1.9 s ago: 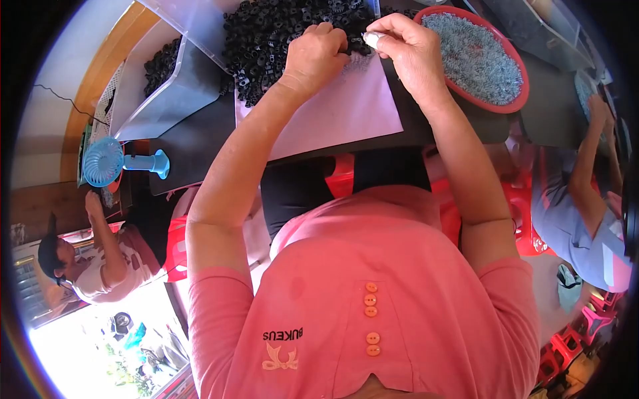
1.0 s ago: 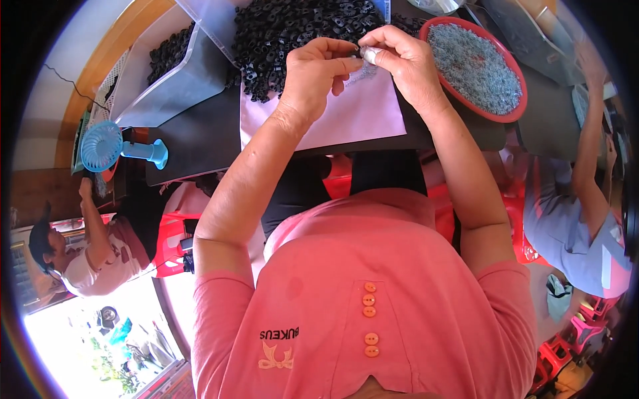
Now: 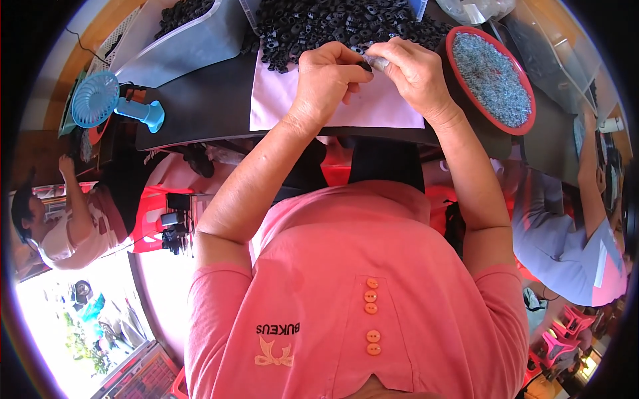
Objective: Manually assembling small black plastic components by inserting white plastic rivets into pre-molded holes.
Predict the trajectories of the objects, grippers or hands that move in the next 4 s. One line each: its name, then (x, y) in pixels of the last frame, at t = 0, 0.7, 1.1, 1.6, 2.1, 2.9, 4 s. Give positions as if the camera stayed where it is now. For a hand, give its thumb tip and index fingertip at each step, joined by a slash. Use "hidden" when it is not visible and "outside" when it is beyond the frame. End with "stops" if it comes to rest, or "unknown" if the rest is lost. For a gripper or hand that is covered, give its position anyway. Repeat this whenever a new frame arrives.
small black plastic component: (364, 66) (357, 69) (348, 76) (330, 73) (313, 71) stops
left hand: (366, 71)/(363, 63) (361, 80)/(356, 69) (351, 85)/(346, 78) (346, 89)/(341, 83) (316, 79)/(310, 72) stops
right hand: (377, 61)/(373, 53) (373, 75)/(363, 66) (366, 80)/(347, 65) (349, 92)/(323, 73) (363, 53)/(355, 50) (362, 60)/(352, 55) (327, 64)/(314, 62)

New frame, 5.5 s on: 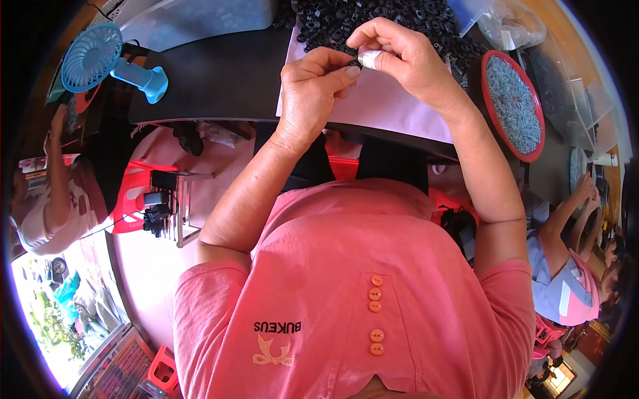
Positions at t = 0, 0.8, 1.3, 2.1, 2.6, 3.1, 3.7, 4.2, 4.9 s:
left hand: (356, 69)/(354, 64) (361, 74)/(360, 65) (357, 63)/(355, 59) (345, 56)/(348, 52) outside (391, 74)/(390, 65) (399, 67)/(401, 60) (417, 31)/(417, 38) (405, 39)/(405, 51)
right hand: (370, 54)/(358, 44) (374, 57)/(354, 46) (361, 61)/(349, 43) (349, 67)/(337, 40) (433, 82)/(423, 76) (438, 70)/(433, 63) (441, 68)/(438, 60) (433, 44)/(425, 36) (422, 51)/(417, 41)

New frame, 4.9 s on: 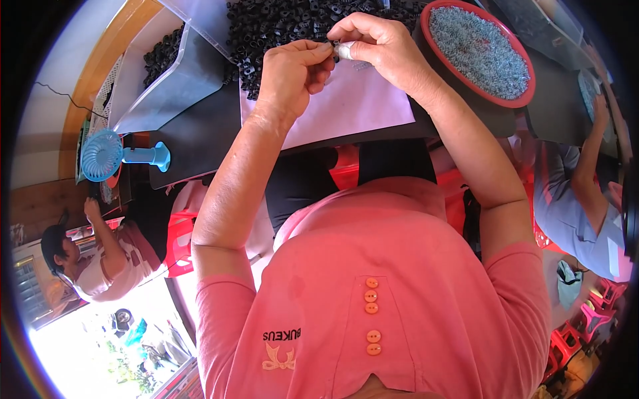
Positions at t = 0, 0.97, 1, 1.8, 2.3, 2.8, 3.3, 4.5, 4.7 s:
left hand: (324, 44)/(330, 54) (341, 56)/(339, 50) (339, 55)/(337, 51) (332, 65)/(327, 59) (341, 60)/(337, 54) (332, 62)/(333, 63) (289, 69)/(291, 69) (268, 41)/(272, 40) (276, 43)/(282, 42)
right hand: (343, 46)/(334, 40) (354, 41)/(348, 42) (354, 40)/(349, 41) (355, 40)/(352, 40) (356, 49)/(352, 46) (343, 60)/(337, 56) (331, 70)/(324, 69) (291, 83)/(286, 79) (291, 39)/(283, 35)

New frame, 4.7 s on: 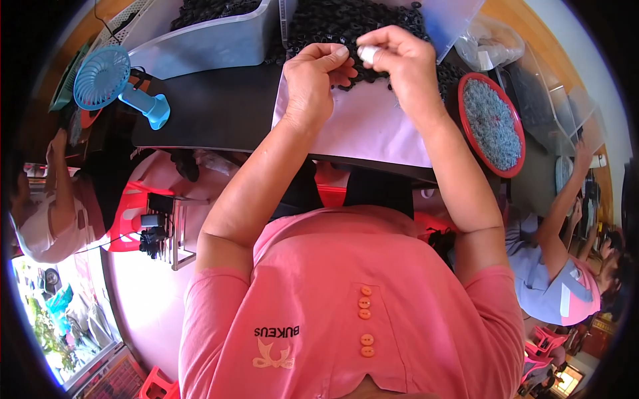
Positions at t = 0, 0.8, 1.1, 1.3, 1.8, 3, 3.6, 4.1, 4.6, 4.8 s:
left hand: (340, 49)/(343, 51) (350, 58)/(350, 58) (349, 60)/(350, 60) (351, 63)/(352, 63) (355, 66)/(354, 67) (343, 57)/(345, 58) (332, 42)/(331, 45) (359, 52)/(362, 47) (371, 91)/(376, 87) (383, 91)/(389, 86)
right hand: (364, 54)/(357, 47) (362, 53)/(357, 48) (362, 56)/(355, 48) (366, 60)/(357, 51) (369, 62)/(360, 52) (349, 69)/(355, 43) (346, 65)/(356, 47) (441, 45)/(441, 41) (437, 52)/(439, 48) (431, 53)/(433, 49)

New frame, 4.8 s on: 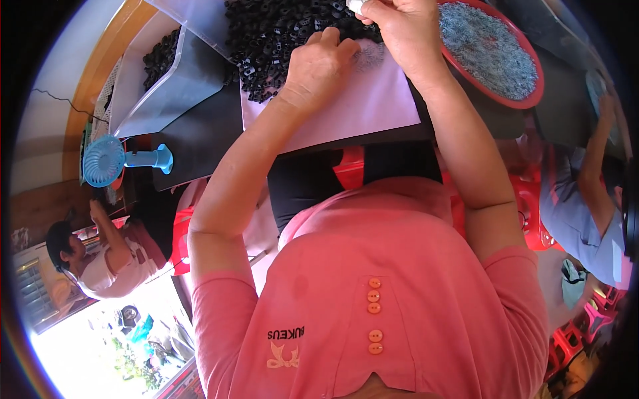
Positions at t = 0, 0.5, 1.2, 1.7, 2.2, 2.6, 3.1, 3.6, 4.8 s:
small black plastic component: hidden hidden hidden (323, 47) (313, 60) (316, 63) (297, 60) (296, 61) hidden
left hand: (347, 58)/(350, 50) (322, 47)/(324, 48) (329, 49)/(325, 36) (319, 52)/(319, 50) (311, 65)/(311, 58) (315, 67)/(314, 61) (294, 65)/(297, 60) (293, 64)/(295, 61) (274, 42)/(275, 40)
right hand: outside (338, 22)/(337, 17) (341, 19)/(344, 15) (334, 37)/(330, 28) (328, 44)/(310, 40) (329, 48)/(311, 44) (328, 53)/(326, 49) (340, 66)/(332, 61) (294, 48)/(286, 44)

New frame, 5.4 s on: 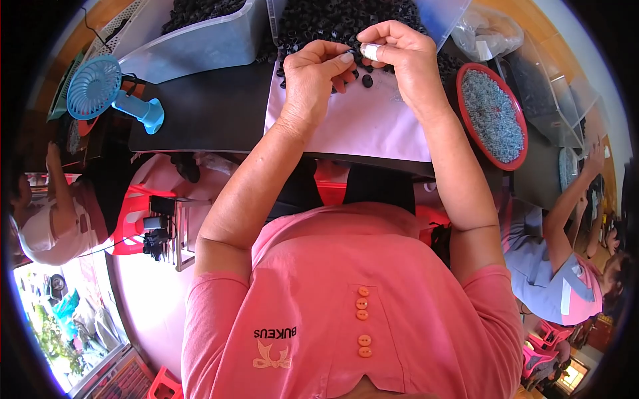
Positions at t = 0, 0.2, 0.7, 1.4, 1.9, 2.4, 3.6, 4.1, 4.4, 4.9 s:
left hand: (350, 55)/(351, 52) (351, 57)/(352, 54) (351, 58)/(352, 57) (353, 62)/(354, 62) (354, 66)/(352, 65) (346, 59)/(346, 60) outside (373, 80)/(370, 72) (368, 67)/(365, 64) (363, 34)/(364, 47)
right hand: (371, 49)/(362, 39) (371, 50)/(362, 39) (370, 51)/(364, 40) (370, 56)/(359, 44) (366, 57)/(353, 45) (363, 62)/(351, 40) (393, 30)/(396, 18) (428, 26)/(429, 21) (420, 28)/(420, 23) (380, 42)/(379, 41)

